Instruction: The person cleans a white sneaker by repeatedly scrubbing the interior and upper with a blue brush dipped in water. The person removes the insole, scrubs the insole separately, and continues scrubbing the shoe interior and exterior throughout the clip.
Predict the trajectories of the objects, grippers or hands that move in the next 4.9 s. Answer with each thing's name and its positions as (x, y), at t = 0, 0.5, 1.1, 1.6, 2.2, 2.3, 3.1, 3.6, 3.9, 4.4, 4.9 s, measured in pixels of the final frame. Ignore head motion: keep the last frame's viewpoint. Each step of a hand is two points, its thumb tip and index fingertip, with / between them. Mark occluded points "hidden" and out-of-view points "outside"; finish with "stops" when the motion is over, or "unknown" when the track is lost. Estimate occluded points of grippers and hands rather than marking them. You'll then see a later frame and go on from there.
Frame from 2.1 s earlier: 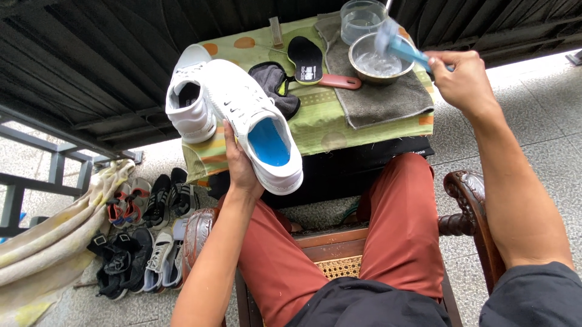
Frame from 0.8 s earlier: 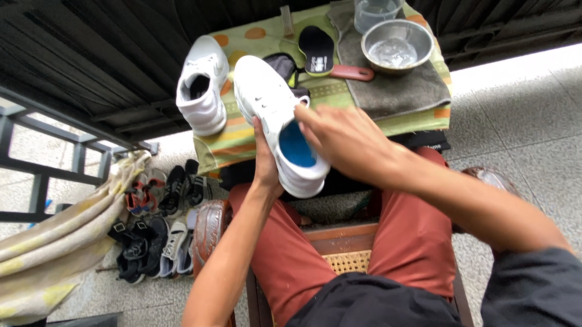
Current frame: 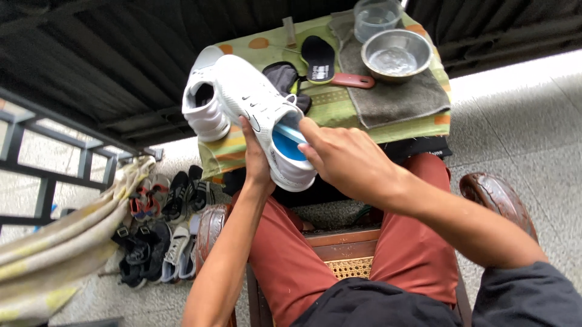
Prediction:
white sneaker with blue interior: (264, 120) (282, 127) (259, 122) (278, 125) (282, 130) (275, 127) (289, 133) (267, 126) (280, 130) stops
blue scrub brush: (295, 135) (298, 135) (302, 134) (323, 134) (318, 132) (317, 139) (326, 133) (308, 148) (320, 147) (324, 140) hidden
left hand: (245, 115)/(272, 101) (258, 117)/(292, 104) (235, 113)/(269, 96) (255, 117)/(286, 105) (254, 128)/(284, 115) (251, 121)/(281, 107) (264, 127)/(293, 113) (242, 120)/(279, 105) (253, 121)/(293, 109) (263, 130)/(303, 118) (265, 133)/(281, 117)
right hand: (305, 151)/(309, 142) (313, 135)/(300, 123) (324, 143)/(326, 137) (334, 149)/(324, 143) (322, 137)/(322, 134) (333, 154)/(336, 149) (330, 140)/(331, 135) (331, 164)/(324, 156) (337, 166)/(325, 156) (326, 146)/(322, 144) (316, 130)/(326, 123)

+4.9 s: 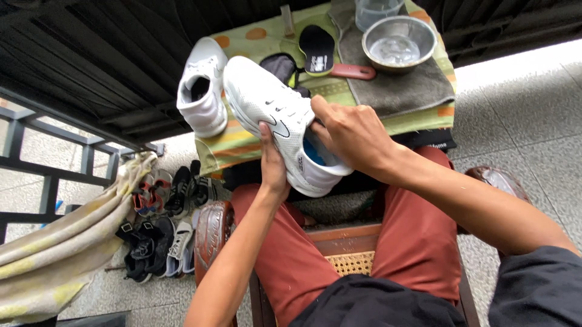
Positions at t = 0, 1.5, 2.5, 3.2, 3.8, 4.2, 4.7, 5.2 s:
white sneaker with blue interior: (280, 125) (248, 120) (271, 111) (304, 142) (283, 139) (283, 144) (287, 142) (328, 180)
blue scrub brush: hidden (298, 142) (343, 111) (380, 89) (433, 33) (418, 53) (435, 28) (428, 37)
left hand: (261, 127)/(278, 110) (245, 124)/(271, 106) (204, 136)/(267, 100) (274, 158)/(305, 119) (235, 121)/(272, 104) (233, 123)/(261, 107) (252, 131)/(268, 112) (321, 145)/(322, 142)
right hand: (313, 124)/(324, 116) (316, 157)/(318, 149) (326, 116)/(337, 101) (393, 103)/(408, 81) (439, 40)/(447, 26) (425, 61)/(426, 50) (457, 42)/(446, 40) (447, 50)/(439, 54)

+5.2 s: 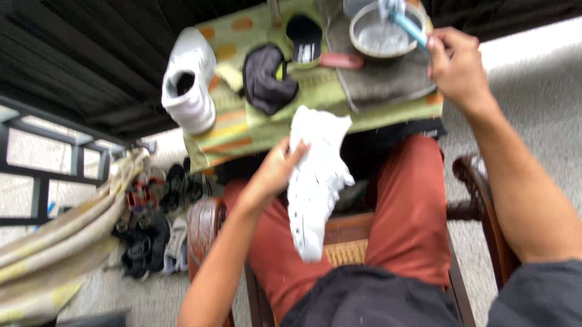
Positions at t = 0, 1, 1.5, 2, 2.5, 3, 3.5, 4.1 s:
white sneaker with blue interior: (316, 177) (302, 159) (285, 158) (285, 156) (271, 148) (280, 151) (282, 151) (272, 152)
blue scrub brush: (411, 28) (338, 129) (323, 146) (298, 141) (296, 145) (294, 133) (297, 135) (309, 149)
left hand: (307, 143)/(309, 139) (244, 135)/(300, 121) (231, 132)/(271, 112) (228, 135)/(272, 115) (214, 130)/(248, 101) (220, 127)/(268, 107) (223, 127)/(266, 108) (214, 124)/(239, 95)
right hand: (430, 40)/(422, 44) (362, 142)/(354, 127) (348, 139)/(333, 123) (332, 161)/(302, 142) (332, 166)/(308, 144) (326, 153)/(306, 131) (326, 157)/(308, 134) (357, 162)/(314, 149)

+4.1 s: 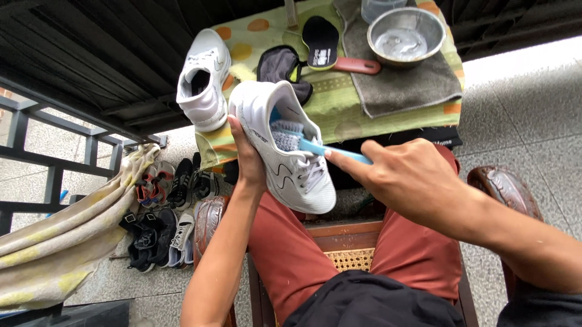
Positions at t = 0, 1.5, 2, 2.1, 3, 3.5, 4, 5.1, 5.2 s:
white sneaker with blue interior: (285, 151) (293, 146) (283, 144) (299, 148) (308, 128) (350, 147) (256, 104) (288, 106) (277, 107)
blue scrub brush: (323, 150) (308, 120) (316, 141) (316, 127) (376, 129) (390, 186) (340, 144) (344, 114) (333, 134)
left hand: (228, 119)/(255, 92) (237, 110)/(280, 91) (223, 118)/(256, 88) (245, 119)/(271, 97) (256, 137)/(294, 123) (292, 168)/(329, 111) (238, 130)/(275, 103) (263, 85)/(291, 77) (250, 99)/(277, 97)
right hand: (372, 167)/(328, 151) (338, 140)/(319, 125) (349, 153)/(324, 141) (344, 140)/(322, 122) (388, 144)/(370, 113) (436, 188)/(381, 180) (374, 156)/(340, 142) (334, 122)/(331, 112) (341, 152)/(339, 140)

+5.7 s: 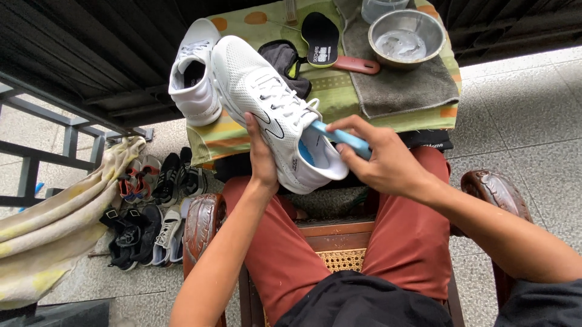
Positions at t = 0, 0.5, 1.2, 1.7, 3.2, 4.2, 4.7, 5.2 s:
white sneaker with blue interior: (275, 115) (265, 110) (277, 112) (276, 100) (283, 113) (297, 118) (286, 126) (300, 136)
blue scrub brush: (338, 136) (328, 151) (341, 147) (337, 134) (338, 140) (350, 135) (343, 145) (346, 153)
left hand: (258, 106)/(288, 87) (240, 94)/(269, 86) (255, 101)/(272, 92) (251, 82)/(284, 73) (265, 98)/(304, 92) (272, 100)/(307, 96) (248, 96)/(281, 92) (264, 90)/(301, 98)
right hand: (344, 151)/(329, 132) (340, 166)/(342, 157) (341, 155)/(345, 150) (348, 145)/(353, 139) (345, 147)/(362, 156) (344, 139)/(363, 142) (343, 154)/(362, 156) (341, 160)/(360, 165)

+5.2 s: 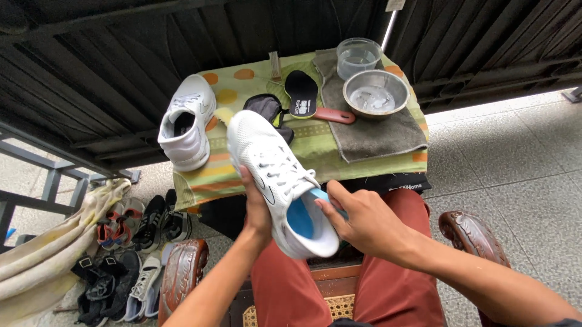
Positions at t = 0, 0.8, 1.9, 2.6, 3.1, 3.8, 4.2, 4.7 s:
white sneaker with blue interior: (280, 183) (261, 167) (255, 165) (262, 167) (284, 183) stops
blue scrub brush: (324, 197) (312, 192) (309, 191) (311, 184) (325, 188) (327, 182) (323, 181) (327, 185)
left hand: (244, 147)/(281, 149) (228, 138)/(266, 136) (215, 142)/(250, 133) (247, 154)/(269, 155) (245, 163)/(279, 149) (245, 165)/(265, 152) (243, 162)/(265, 151) (244, 164)/(272, 154)
right hand: (320, 204)/(338, 208) (318, 201)/(337, 206) (324, 200)/(342, 206) (326, 195)/(344, 200) (322, 193)/(346, 198) (327, 184)/(350, 188) (322, 187)/(345, 191) (324, 192)/(333, 190)

